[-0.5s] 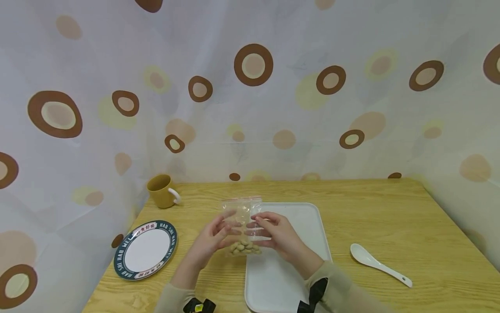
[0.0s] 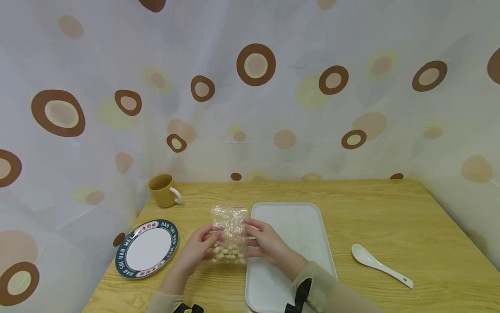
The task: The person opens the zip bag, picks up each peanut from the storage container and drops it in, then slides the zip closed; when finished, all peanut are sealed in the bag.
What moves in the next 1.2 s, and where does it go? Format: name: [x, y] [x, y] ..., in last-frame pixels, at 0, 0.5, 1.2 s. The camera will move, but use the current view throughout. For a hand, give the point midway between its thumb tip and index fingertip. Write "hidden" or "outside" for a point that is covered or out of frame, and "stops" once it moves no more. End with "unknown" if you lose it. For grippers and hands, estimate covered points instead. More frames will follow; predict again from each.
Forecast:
clear zip bag of peanuts: [230, 235] [221, 245] [221, 250]
left hand: [229, 227] [221, 236] [215, 236]
right hand: [249, 221] [245, 231] [246, 235]

